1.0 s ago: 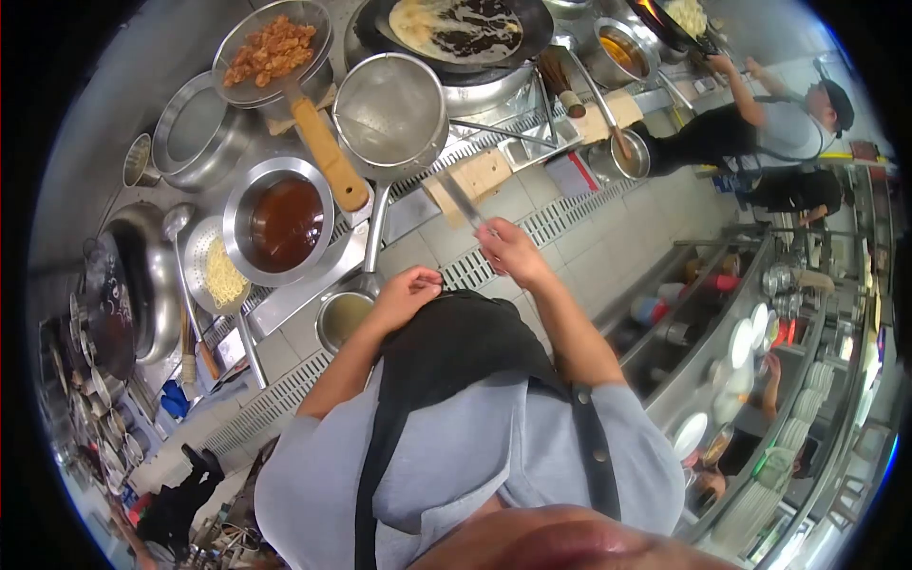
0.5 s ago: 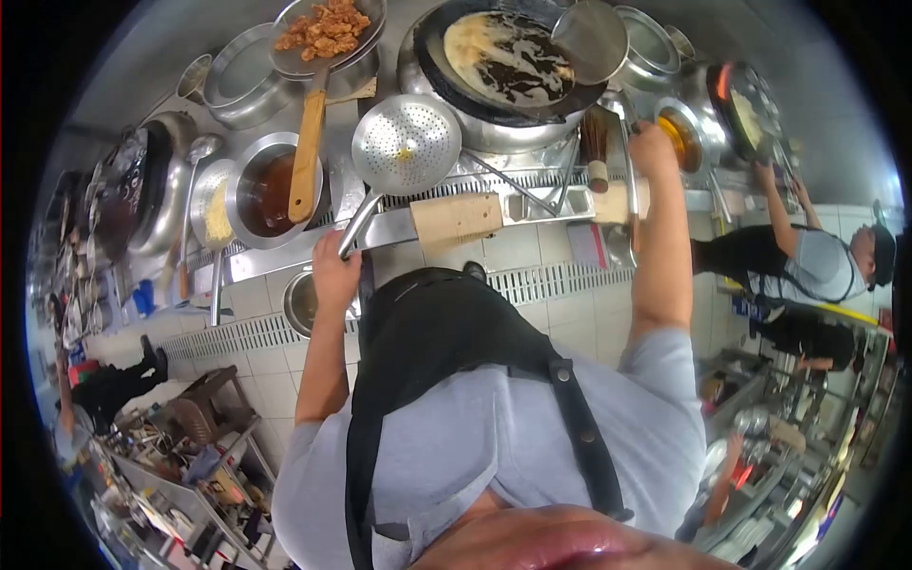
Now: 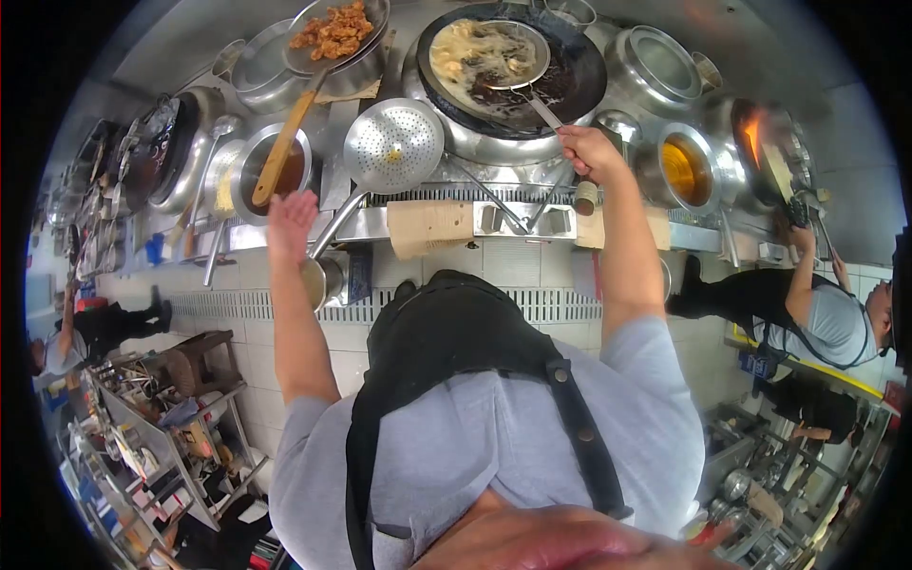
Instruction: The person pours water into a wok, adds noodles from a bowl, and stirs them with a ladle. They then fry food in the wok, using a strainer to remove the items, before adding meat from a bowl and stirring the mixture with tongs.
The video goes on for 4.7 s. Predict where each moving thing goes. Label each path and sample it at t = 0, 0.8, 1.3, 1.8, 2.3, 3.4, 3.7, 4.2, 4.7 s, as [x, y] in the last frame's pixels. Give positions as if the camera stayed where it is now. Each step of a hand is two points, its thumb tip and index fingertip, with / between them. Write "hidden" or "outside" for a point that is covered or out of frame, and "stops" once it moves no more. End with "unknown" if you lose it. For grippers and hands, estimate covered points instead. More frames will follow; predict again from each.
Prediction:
fine mesh strainer with metal handle: [507, 54] [531, 58] [503, 62] [488, 70] [518, 63] [430, 24] [165, 65] [146, 154] [199, 114]
pale fried food pieces: [465, 50] [495, 63] [490, 64] [484, 73] [502, 58] [362, 39] [167, 58] [156, 162] [156, 162]
left hand: [278, 197]/[298, 192] [388, 311]/[377, 308] [348, 344]/[349, 348] [370, 333]/[366, 330] [374, 339]/[370, 336] [286, 366]/[290, 363] [289, 386]/[288, 381] [298, 411]/[302, 410] [248, 356]/[252, 356]
right hand: [560, 136]/[555, 135] [597, 146]/[591, 142] [594, 140]/[588, 133] [585, 153]/[577, 148] [582, 171]/[572, 171] [496, 133]/[492, 141] [213, 113]/[219, 110] [174, 157]/[172, 149] [165, 149]/[170, 136]

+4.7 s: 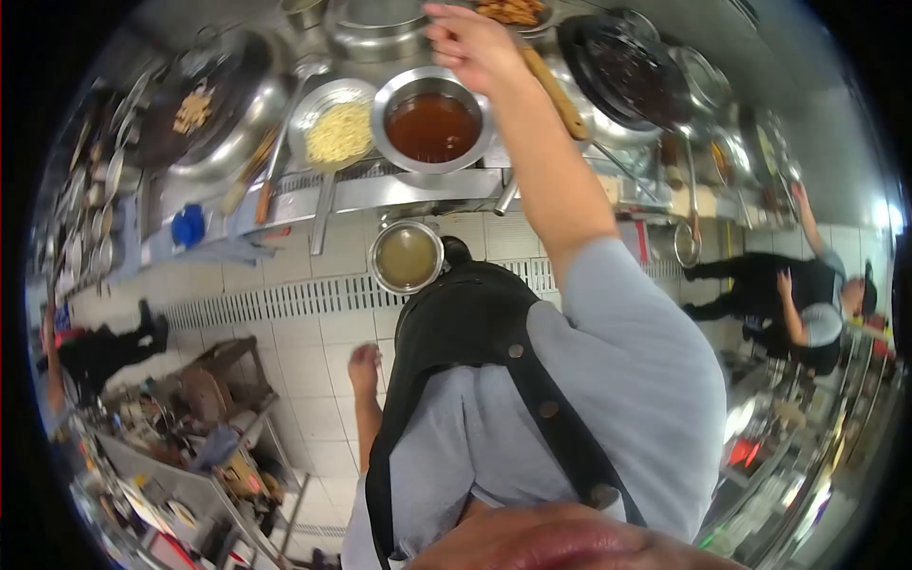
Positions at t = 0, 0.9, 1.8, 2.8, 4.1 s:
fine mesh strainer with metal handle: [406, 14] [670, 66] [680, 65] [539, 12] [693, 108]
large strainer with wooden handle: [513, 14] [604, 14] [630, 30] [539, 15] [694, 107]
browned fried meat pieces: [510, 10] [595, 9] [634, 84] [634, 84] hidden
left hand: [372, 344]/[373, 344] [649, 131]/[642, 126] [636, 126]/[625, 111] [529, 74]/[537, 78] [674, 137]/[675, 131]
right hand: [438, 18]/[429, 8] [700, 158]/[693, 149] [710, 161]/[709, 148] [568, 71]/[564, 73] [619, 211]/[619, 207]

